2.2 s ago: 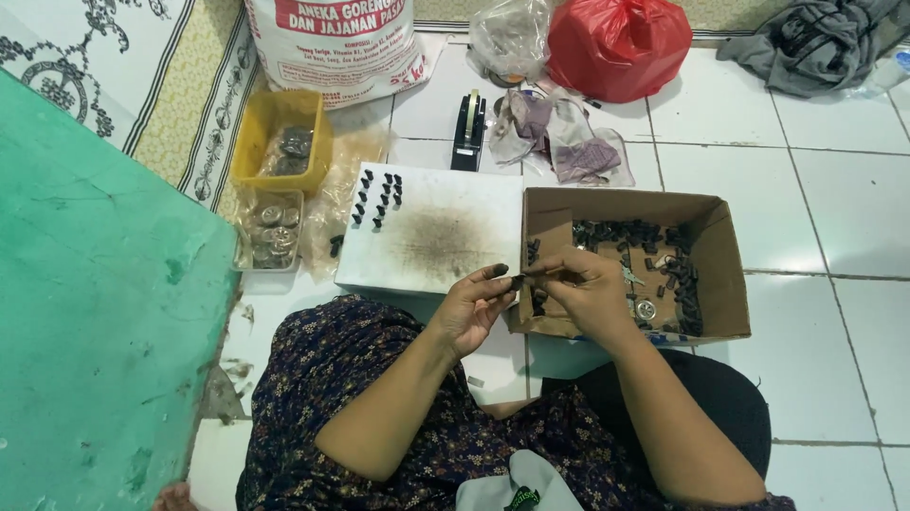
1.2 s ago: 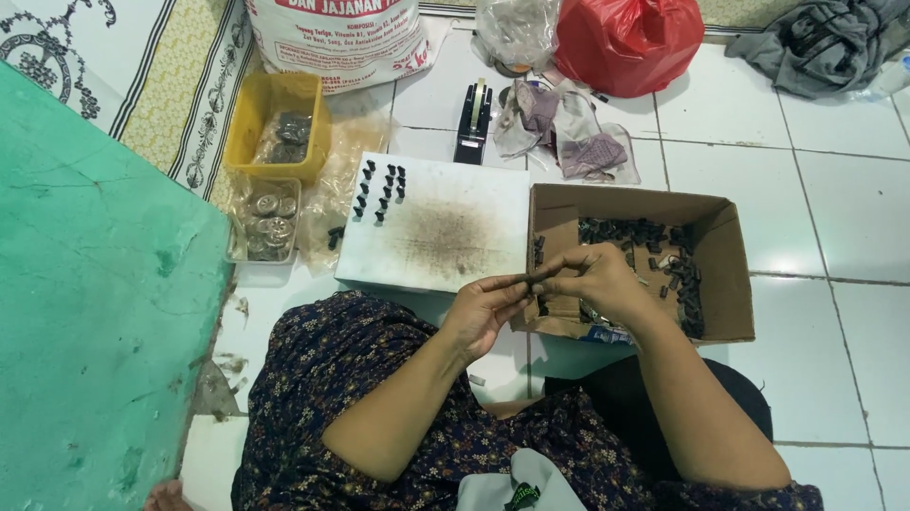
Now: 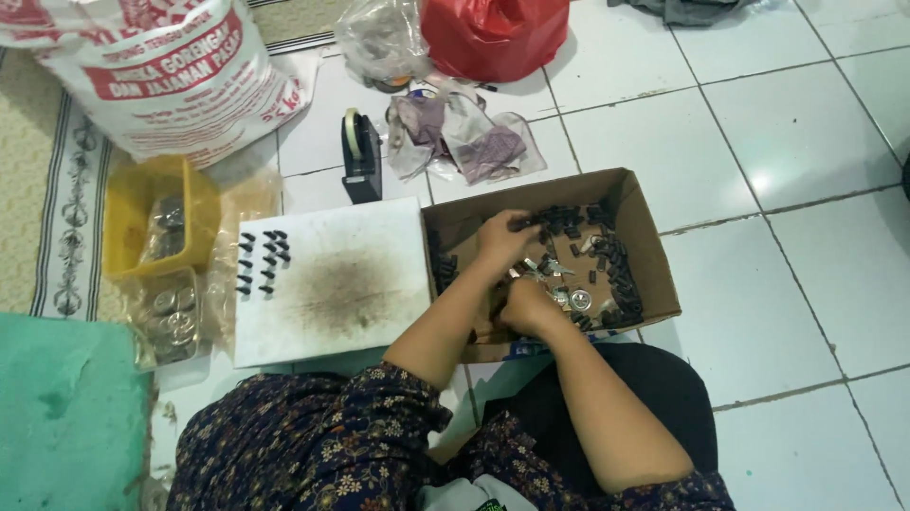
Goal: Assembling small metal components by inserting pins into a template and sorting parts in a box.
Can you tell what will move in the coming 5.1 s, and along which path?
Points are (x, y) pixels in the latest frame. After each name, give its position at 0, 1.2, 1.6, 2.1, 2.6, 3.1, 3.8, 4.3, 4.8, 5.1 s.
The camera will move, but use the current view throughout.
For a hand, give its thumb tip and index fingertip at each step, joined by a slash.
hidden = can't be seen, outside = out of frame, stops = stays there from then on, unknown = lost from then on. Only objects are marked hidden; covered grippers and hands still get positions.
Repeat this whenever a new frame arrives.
small black plastic part: hidden (468, 305) (423, 333) (412, 358) (398, 344) (339, 312) (286, 264) (298, 261) (298, 270) (298, 270)
left hand: (539, 227)/(525, 215) (462, 315)/(461, 301) (417, 348)/(420, 333) (401, 365)/(404, 353) (386, 350)/(387, 339) (324, 320)/(326, 312) (275, 314)/(277, 305) (290, 308)/(289, 302) (356, 305)/(344, 293) (481, 279)/(483, 267)
right hand: (500, 323)/(512, 311) (480, 296)/(477, 277) (423, 345)/(424, 328) (411, 375)/(400, 363) (384, 366)/(381, 351) (316, 323)/(320, 313) (279, 272)/(277, 263) (294, 271)/(293, 261) (484, 247)/(495, 229) (574, 244)/(577, 236)

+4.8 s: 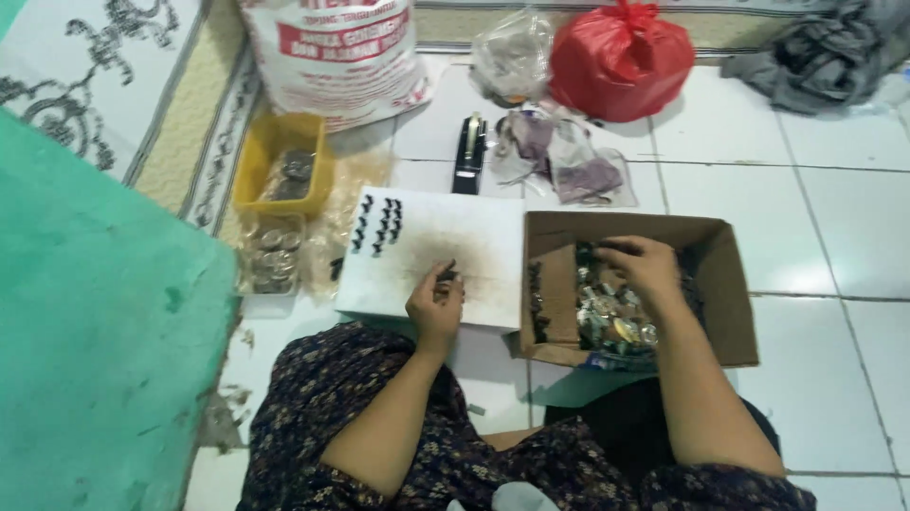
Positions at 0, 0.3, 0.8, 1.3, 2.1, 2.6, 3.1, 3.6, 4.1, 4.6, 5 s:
small black plastic part: hidden hidden hidden (618, 267) (581, 296) (555, 309) (518, 325) (507, 326) (495, 313) (420, 262) (396, 242)
left hand: (461, 278)/(453, 265) (573, 285)/(577, 275) (597, 285)/(596, 283) (625, 270)/(621, 259) (590, 300)/(582, 291) (562, 318)/(554, 301) (514, 341)/(509, 323) (505, 336)/(501, 322) (493, 324)/(488, 309) (410, 282)/(402, 266) (394, 272)/(384, 255)
right hand: (594, 254)/(604, 241) (669, 274)/(671, 268) (614, 294)/(618, 284) (619, 272)/(623, 263) (603, 299)/(602, 295) (592, 289)/(594, 281) (529, 329)/(527, 322) (518, 326)/(517, 321) (499, 320)/(495, 310) (417, 267)/(421, 256) (397, 245)/(396, 238)

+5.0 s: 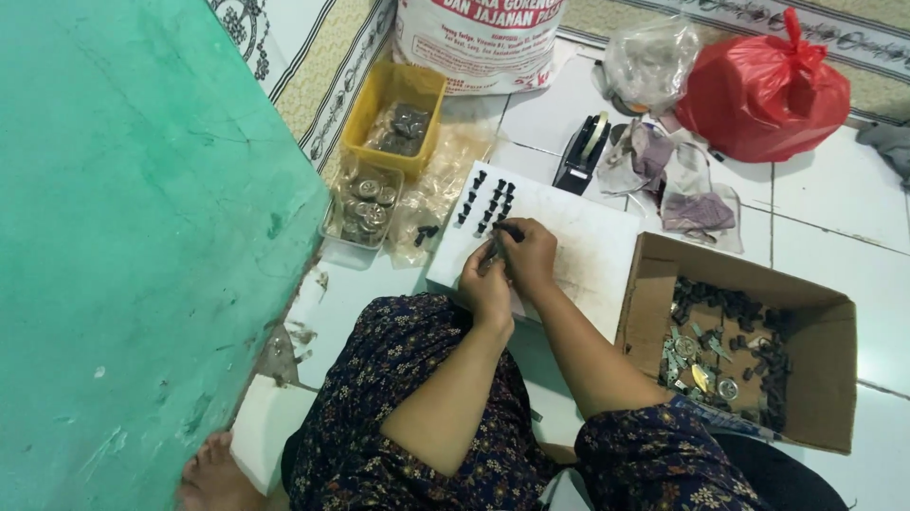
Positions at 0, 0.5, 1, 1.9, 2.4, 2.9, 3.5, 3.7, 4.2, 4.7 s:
small black plastic part: hidden hidden hidden hidden (719, 336) (712, 334) (700, 323) (703, 329) (700, 348) (654, 368)
left hand: (504, 262)/(495, 240) (518, 259)/(516, 247) (693, 357)/(701, 346) (674, 355)/(677, 342) (690, 339)/(703, 326) (687, 337)/(689, 327) (689, 322)/(676, 313) (692, 329)/(683, 319) (676, 342)/(669, 333) (621, 351)/(617, 343)
right hand: (502, 231)/(503, 224) (527, 251)/(529, 241) (748, 345)/(753, 338) (721, 353)/(716, 341) (706, 341)/(708, 330) (698, 340)/(699, 327) (672, 353)/(676, 349) (678, 350)/(680, 347) (725, 350)/(728, 342) (659, 365)/(659, 357)

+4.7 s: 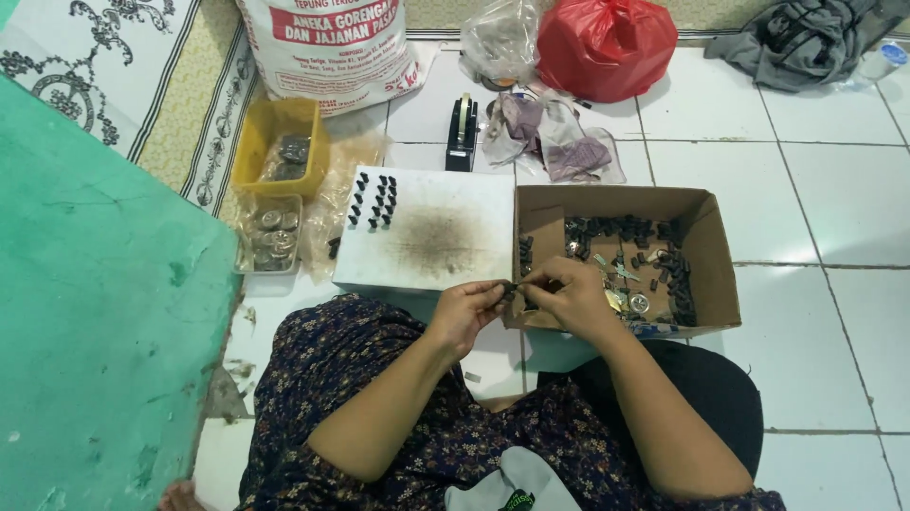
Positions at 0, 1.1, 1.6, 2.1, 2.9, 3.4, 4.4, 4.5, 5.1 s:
small black plastic part: (510, 288) (466, 262) (458, 261) (430, 240) (399, 180) stops
left hand: (504, 288)/(505, 283) (458, 264)/(462, 260) (453, 263)/(455, 260) (422, 240)/(428, 240) (409, 231)/(410, 230) (417, 234)/(417, 230) (555, 270)/(560, 259) (557, 270)/(562, 258) (609, 256)/(604, 249)
right hand: (524, 286)/(522, 280) (474, 259)/(469, 251) (455, 256)/(458, 249) (425, 246)/(432, 233) (401, 184)/(404, 177) (466, 199)/(461, 187) (578, 275)/(578, 265) (582, 269)/(584, 263) (607, 259)/(614, 253)

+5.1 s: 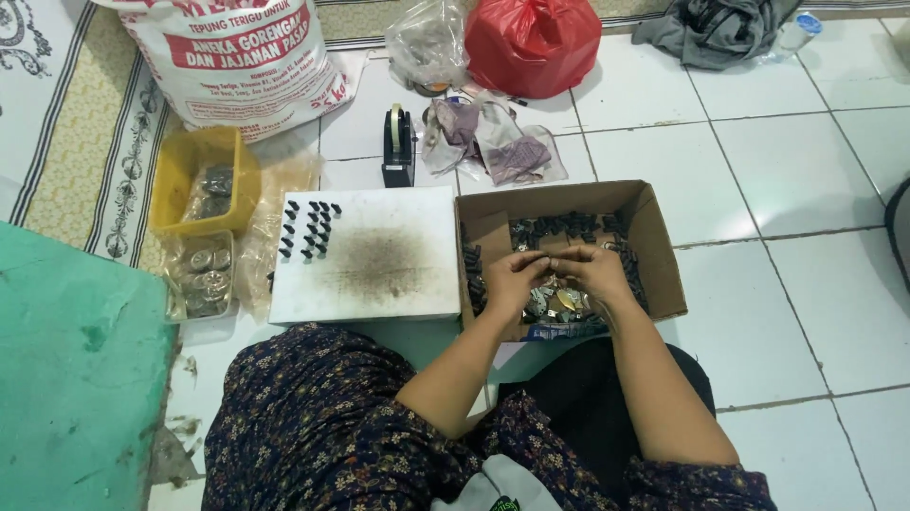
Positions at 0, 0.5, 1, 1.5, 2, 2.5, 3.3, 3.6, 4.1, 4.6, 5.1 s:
small black plastic part: (550, 261) (536, 273) (520, 283) (490, 290) (480, 293) (450, 308) (377, 262) (340, 248) (327, 211) (332, 212) (335, 217)
left hand: (548, 261)/(544, 253) (533, 280)/(531, 268) (520, 286)/(516, 275) (491, 296)/(484, 282) (483, 300)/(475, 285) (452, 312)/(446, 301) (380, 263)/(377, 258) (342, 255)/(342, 248) (334, 252)/(330, 245) (337, 251)/(333, 244) (426, 262)/(423, 248)
right hand: (547, 264)/(554, 256) (538, 270)/(542, 264) (551, 265)/(546, 263) (499, 286)/(503, 280) (486, 288)/(489, 283) (447, 312)/(448, 305) (371, 264)/(379, 256) (343, 254)/(348, 243) (334, 213)/(332, 206) (344, 217)/(340, 205) (473, 224)/(470, 212)

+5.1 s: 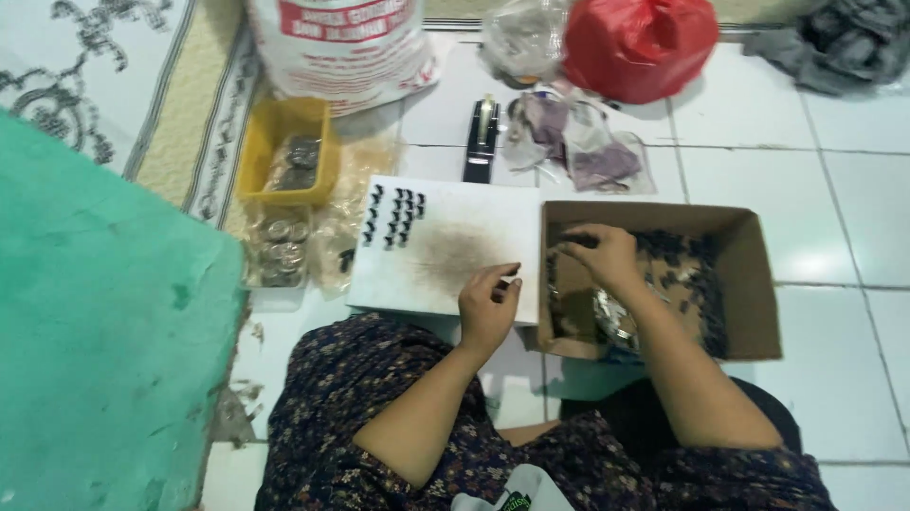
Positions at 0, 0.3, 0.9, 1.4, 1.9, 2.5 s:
left hand: (518, 280)/(518, 265) (609, 302)/(616, 294) (600, 284)/(601, 278) (601, 297)/(602, 290) (617, 294)/(625, 269) (612, 276)/(610, 270)
right hand: (567, 244)/(566, 231) (683, 288)/(688, 279) (621, 292)/(612, 271) (620, 288)/(624, 270) (625, 287)/(626, 278) (611, 287)/(610, 278)

